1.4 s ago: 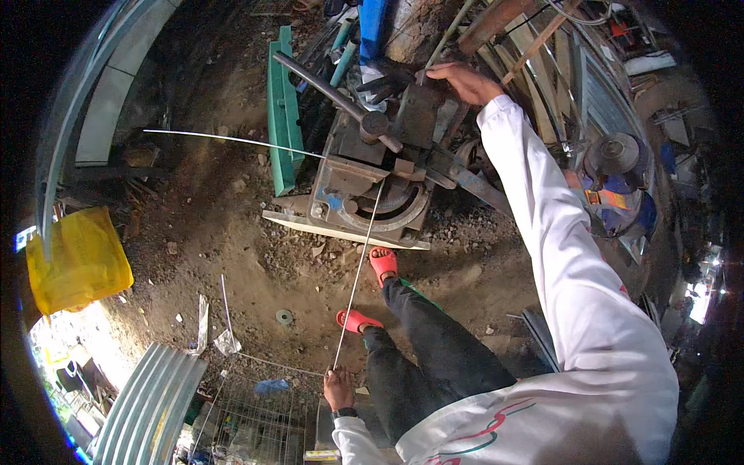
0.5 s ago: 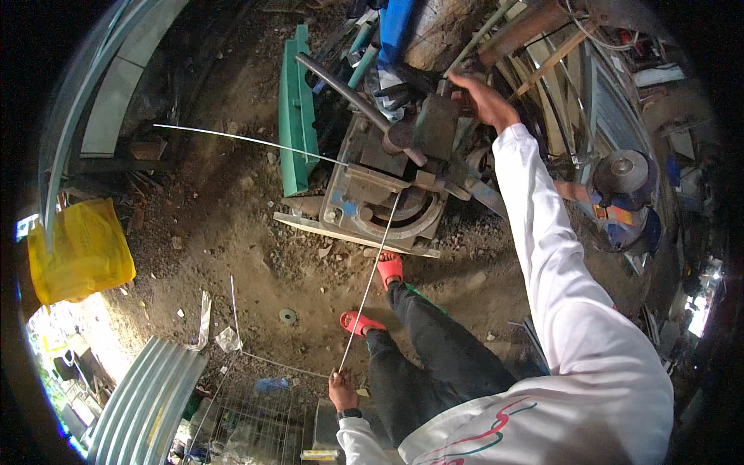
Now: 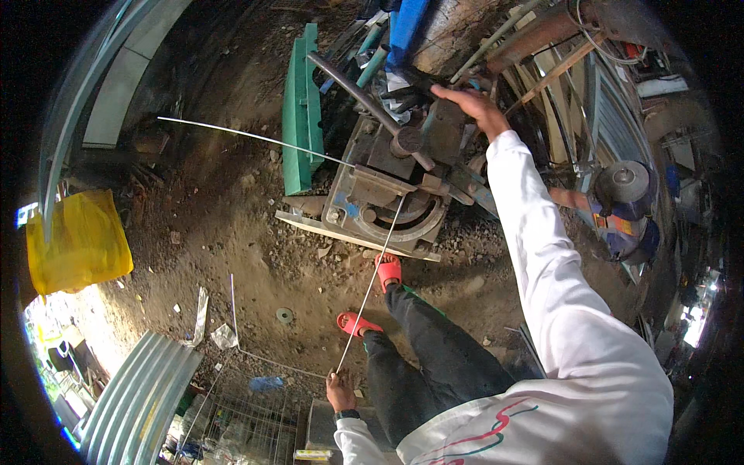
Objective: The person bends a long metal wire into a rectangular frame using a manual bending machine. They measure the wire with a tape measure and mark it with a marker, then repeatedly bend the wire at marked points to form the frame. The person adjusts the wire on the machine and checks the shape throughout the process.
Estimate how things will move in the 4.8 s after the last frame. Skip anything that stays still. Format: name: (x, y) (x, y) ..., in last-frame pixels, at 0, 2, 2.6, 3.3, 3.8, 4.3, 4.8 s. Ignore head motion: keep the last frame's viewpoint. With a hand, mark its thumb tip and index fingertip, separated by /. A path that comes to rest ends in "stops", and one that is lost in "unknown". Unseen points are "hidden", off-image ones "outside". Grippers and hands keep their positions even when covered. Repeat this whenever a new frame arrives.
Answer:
bent metal wire: (374, 277) (391, 344) outside hidden outside outside (529, 463)
left hand: (331, 373)/(332, 367) (329, 380)/(333, 377) outside/(209, 459) unknown
right hand: (437, 89)/(451, 96) (489, 315)/(467, 323) outside outside/(508, 450) (591, 430)/(580, 424) (611, 441)/(608, 431) (619, 426)/(615, 416)

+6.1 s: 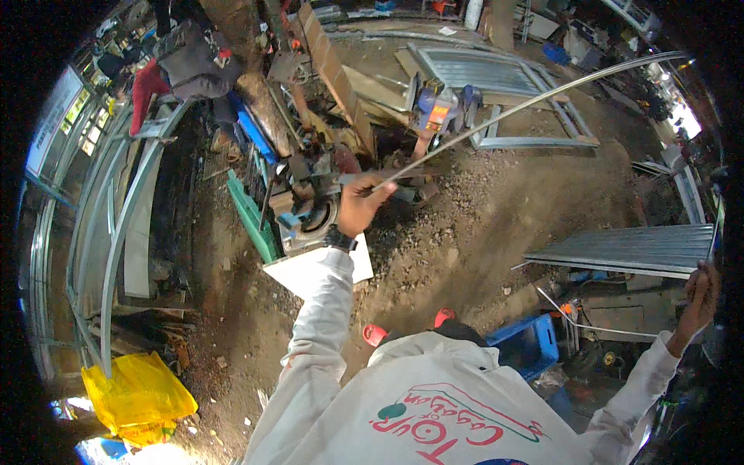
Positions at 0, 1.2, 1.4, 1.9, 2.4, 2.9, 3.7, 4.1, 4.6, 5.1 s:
bent metal wire: (717, 221) (410, 103) (376, 113) (340, 126) (340, 137) (395, 167) (411, 178) (423, 189) (423, 191) (430, 201)
steel clamp screw T-handle: (267, 195) (267, 195) (267, 195) (267, 195) (267, 195) (267, 195) (267, 195) (267, 195) (246, 189) (266, 192)
left hand: (391, 187)/(388, 191) (301, 211)/(301, 205) (285, 210)/(285, 203) (260, 210)/(261, 207) (258, 220)/(262, 219) (258, 231)/(260, 229) (256, 239)/(257, 237) (243, 224)/(246, 224) (222, 165)/(218, 163) (263, 161)/(252, 154)
right hand: (702, 277)/(702, 265) (542, 220)/(542, 220) (519, 238)/(521, 240) (491, 232)/(493, 233) (490, 231)/(493, 233) (480, 239)/(481, 244) (475, 234)/(474, 241) (479, 236)/(479, 245) (476, 235)/(476, 242) (481, 245)/(479, 253)

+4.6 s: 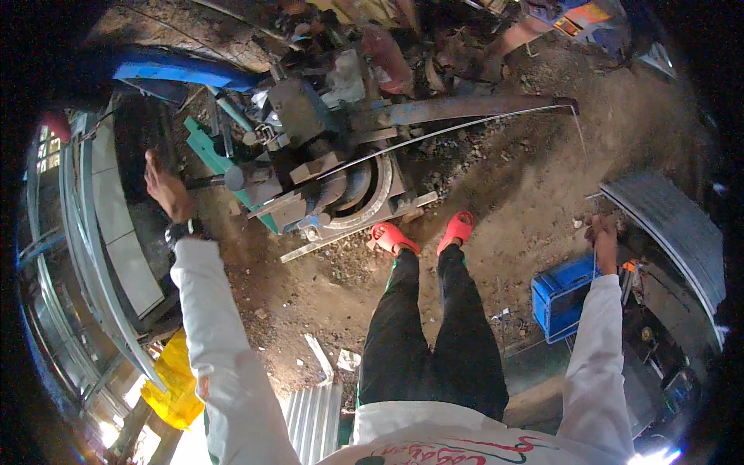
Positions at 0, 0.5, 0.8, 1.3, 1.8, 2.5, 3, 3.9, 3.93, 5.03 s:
bent metal wire: (594, 217) (590, 224) (591, 223) (591, 225) (588, 222) (588, 238) (580, 219) stops
steel clamp screw T-handle: (207, 181) (188, 194) stops
black and yellow tape measure: hidden hidden hidden hidden hidden hidden outside hidden hidden (537, 224)
left hand: (150, 160)/(148, 150) (211, 132)/(186, 122) (287, 64)/(275, 70) (281, 52)/(284, 64) (278, 68)/(279, 67) (276, 65)/(278, 66) (335, 54)/(366, 53) (619, 19)/outside unknown
right hand: (593, 212)/(589, 217) (593, 223)/(586, 229) (593, 220)/(587, 226) (591, 224)/(584, 230) (589, 220)/(584, 223) (599, 227)/(597, 224) (512, 332)/(515, 328) (503, 363)/(505, 361) (497, 372)/(498, 372) (565, 211)/(555, 208)

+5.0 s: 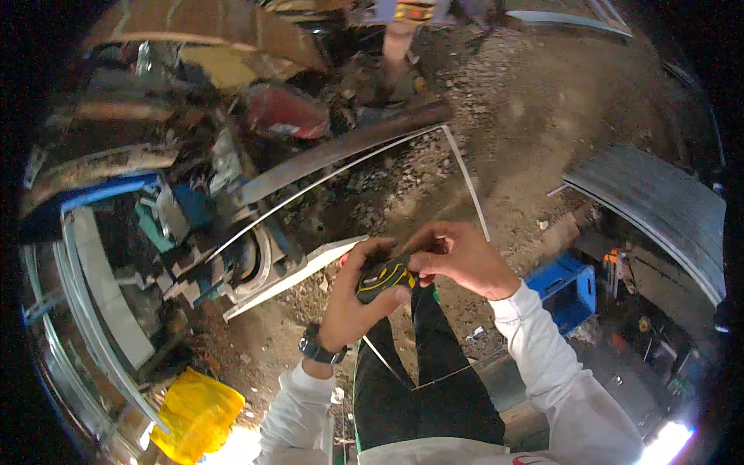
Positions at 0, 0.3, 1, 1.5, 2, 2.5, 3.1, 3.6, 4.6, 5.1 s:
black and yellow tape measure: (385, 279) (365, 282) (243, 245) (248, 241) (249, 240) (241, 240) (241, 245) (253, 241) (249, 231) (250, 228)
left hand: (409, 293)/(389, 241) (378, 294)/(374, 244) (239, 248)/(235, 233) (244, 248)/(241, 229) (246, 252)/(246, 229) (242, 250)/(241, 232) (243, 247)/(242, 238) (257, 242)/(246, 230) (253, 235)/(246, 228) (252, 236)/(247, 225)
right hand: (410, 261)/(409, 255) (390, 270)/(397, 261) (459, 110)/(463, 107) (455, 110)/(460, 107) (453, 107)/(461, 113) (451, 109)/(457, 109) stops

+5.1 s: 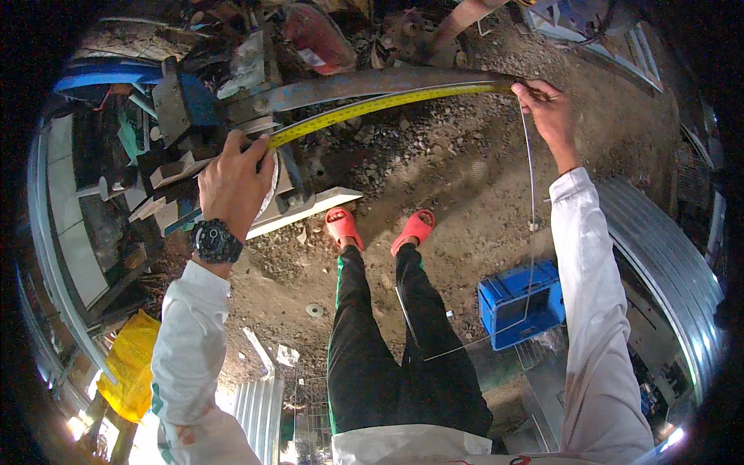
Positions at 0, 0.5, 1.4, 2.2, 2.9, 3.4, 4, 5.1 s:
white marker pen with red label: hidden hidden hidden (559, 354) (577, 391) (519, 167) (368, 53) (357, 56)
right hand: (514, 85)/(517, 87) (512, 97)/(515, 82) (488, 414)/(485, 409) (553, 371)/(554, 346) outside (511, 138)/(501, 112) (336, 84)/(344, 80) (326, 93)/(334, 84)

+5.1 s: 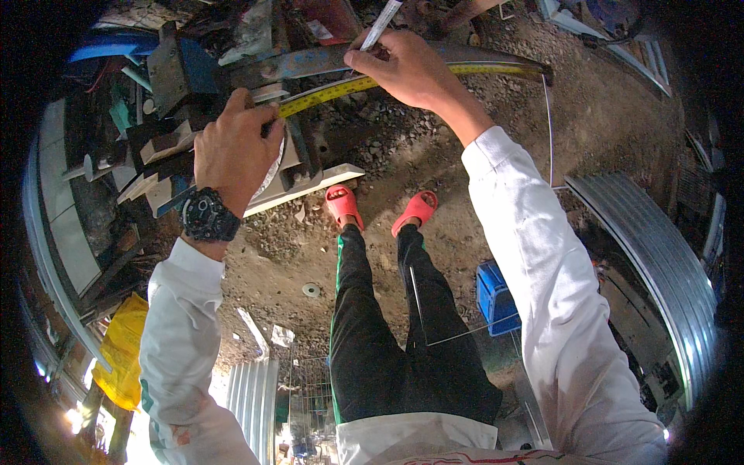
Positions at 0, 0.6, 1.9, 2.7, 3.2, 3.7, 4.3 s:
black and yellow tape measure: (260, 120) (260, 119) (281, 96) stops
white marker pen with red label: (381, 24) (393, 23) (427, 54) (429, 53) (438, 48) (420, 63) (447, 74)
left hand: (275, 121)/(267, 115) (276, 119)/(268, 112) (294, 91)/(288, 84) stops
right hand: (344, 61)/(353, 53) (357, 56)/(357, 49) (387, 60)/(383, 51) (394, 62)/(390, 51) (394, 42)/(388, 24) (371, 79)/(376, 67) (389, 66)/(389, 50)

